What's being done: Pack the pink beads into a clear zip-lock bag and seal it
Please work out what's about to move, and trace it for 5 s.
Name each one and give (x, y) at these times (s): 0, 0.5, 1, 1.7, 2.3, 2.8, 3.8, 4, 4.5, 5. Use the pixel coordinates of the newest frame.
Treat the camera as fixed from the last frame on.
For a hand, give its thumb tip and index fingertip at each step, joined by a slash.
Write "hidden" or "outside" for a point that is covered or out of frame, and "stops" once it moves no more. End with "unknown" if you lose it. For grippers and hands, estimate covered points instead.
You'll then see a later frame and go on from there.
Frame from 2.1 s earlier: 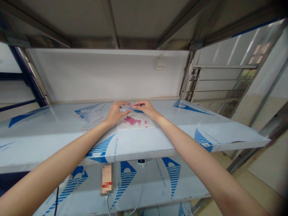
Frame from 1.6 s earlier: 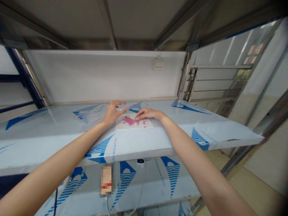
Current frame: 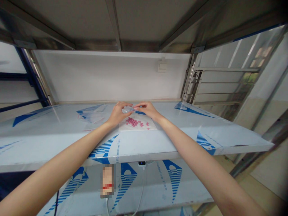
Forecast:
clear zip-lock bag: (128, 111) (129, 110) (129, 110) (132, 111) (133, 112) (131, 113) (134, 113) (132, 112) (150, 105) (149, 108)
left hand: (133, 112)/(133, 106) (132, 109)/(131, 101) (129, 103)/(129, 99) (127, 102)/(126, 103) (130, 105)/(130, 106) (131, 104)/(131, 105) (133, 105)/(131, 110) (129, 103)/(128, 108) (114, 106)/(114, 106) (106, 113)/(104, 112)
right hand: (134, 109)/(133, 108) (131, 111)/(131, 110) (134, 106)/(135, 106) (137, 101)/(136, 101) (136, 104)/(137, 104) (133, 103)/(133, 104) (133, 105)/(134, 106) (133, 108)/(132, 106) (155, 101)/(154, 98) (153, 109)/(150, 105)

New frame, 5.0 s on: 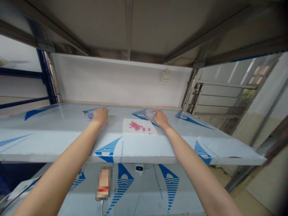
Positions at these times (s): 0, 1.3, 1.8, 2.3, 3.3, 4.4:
clear zip-lock bag: (151, 115) (157, 118) stops
clear zip-lock bag: hidden (132, 109) (136, 113) (135, 115) (137, 109) (134, 114)
left hand: (111, 115)/(109, 114) (129, 111)/(129, 111) (137, 116)/(133, 117) (136, 112)/(135, 118) (133, 113)/(133, 117) (132, 112)/(133, 116)
right hand: (155, 115)/(152, 111) (138, 114)/(136, 115) (140, 111)/(140, 112) (137, 114)/(136, 114) (136, 115)/(132, 114) (137, 113)/(132, 106)

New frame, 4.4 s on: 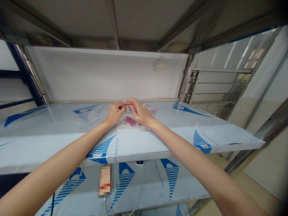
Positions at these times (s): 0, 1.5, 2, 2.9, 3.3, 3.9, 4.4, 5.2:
clear zip-lock bag: (127, 109) (129, 109) (130, 108) (130, 108) (130, 108) (128, 110) (122, 106) (122, 107)
left hand: (126, 107)/(127, 112) (126, 109)/(125, 113) (133, 114)/(131, 102) (131, 114)/(133, 100) (131, 113)/(131, 99) (131, 114)/(133, 103) (128, 107)/(124, 98) (128, 107)/(122, 99)
right hand: (130, 108)/(124, 101) (130, 108)/(128, 111) (132, 106)/(131, 108) (132, 106)/(130, 109) (131, 106)/(130, 109) (130, 111)/(129, 110) (135, 105)/(132, 107) (130, 118)/(130, 118)

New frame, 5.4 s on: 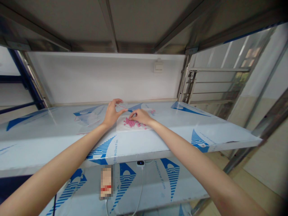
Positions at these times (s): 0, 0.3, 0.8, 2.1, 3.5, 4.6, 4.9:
left hand: (127, 109)/(122, 102) (127, 110)/(122, 102) (131, 114)/(127, 106) (128, 112)/(125, 106) stops
right hand: (130, 119)/(129, 119) (130, 113)/(129, 113) (129, 107)/(128, 107) (131, 119)/(130, 120) (131, 120)/(130, 120) (133, 109)/(133, 108) (132, 120)/(132, 119)

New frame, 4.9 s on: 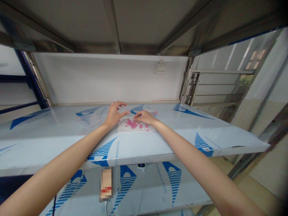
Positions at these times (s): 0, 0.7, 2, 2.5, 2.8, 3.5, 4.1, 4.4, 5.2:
left hand: (130, 112)/(127, 106) (132, 114)/(129, 108) (131, 113)/(128, 107) (132, 114)/(130, 108) (131, 114)/(129, 107) (132, 114)/(129, 108) (130, 111)/(127, 105) (128, 107)/(124, 102) (132, 114)/(131, 100)
right hand: (133, 121)/(133, 120) (133, 108)/(134, 108) (134, 113)/(133, 113) (134, 108)/(133, 107) (137, 119)/(136, 119) (134, 109)/(133, 109) (135, 105)/(132, 104) (128, 110)/(124, 108) (126, 111)/(125, 111)

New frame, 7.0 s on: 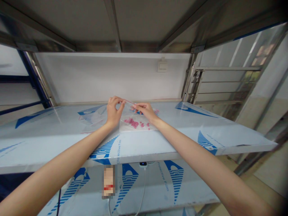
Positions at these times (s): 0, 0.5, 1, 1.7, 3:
clear zip-lock bag: (128, 112) (129, 115) (131, 114) (132, 111) (148, 109)
left hand: (125, 101)/(125, 104) (130, 103)/(128, 106) (131, 104)/(128, 107) (127, 103)/(126, 100) (77, 121)/(84, 112)
right hand: (132, 105)/(131, 108) (131, 105)/(131, 108) (131, 106)/(133, 108) (138, 102)/(138, 105) (151, 104)/(151, 107)

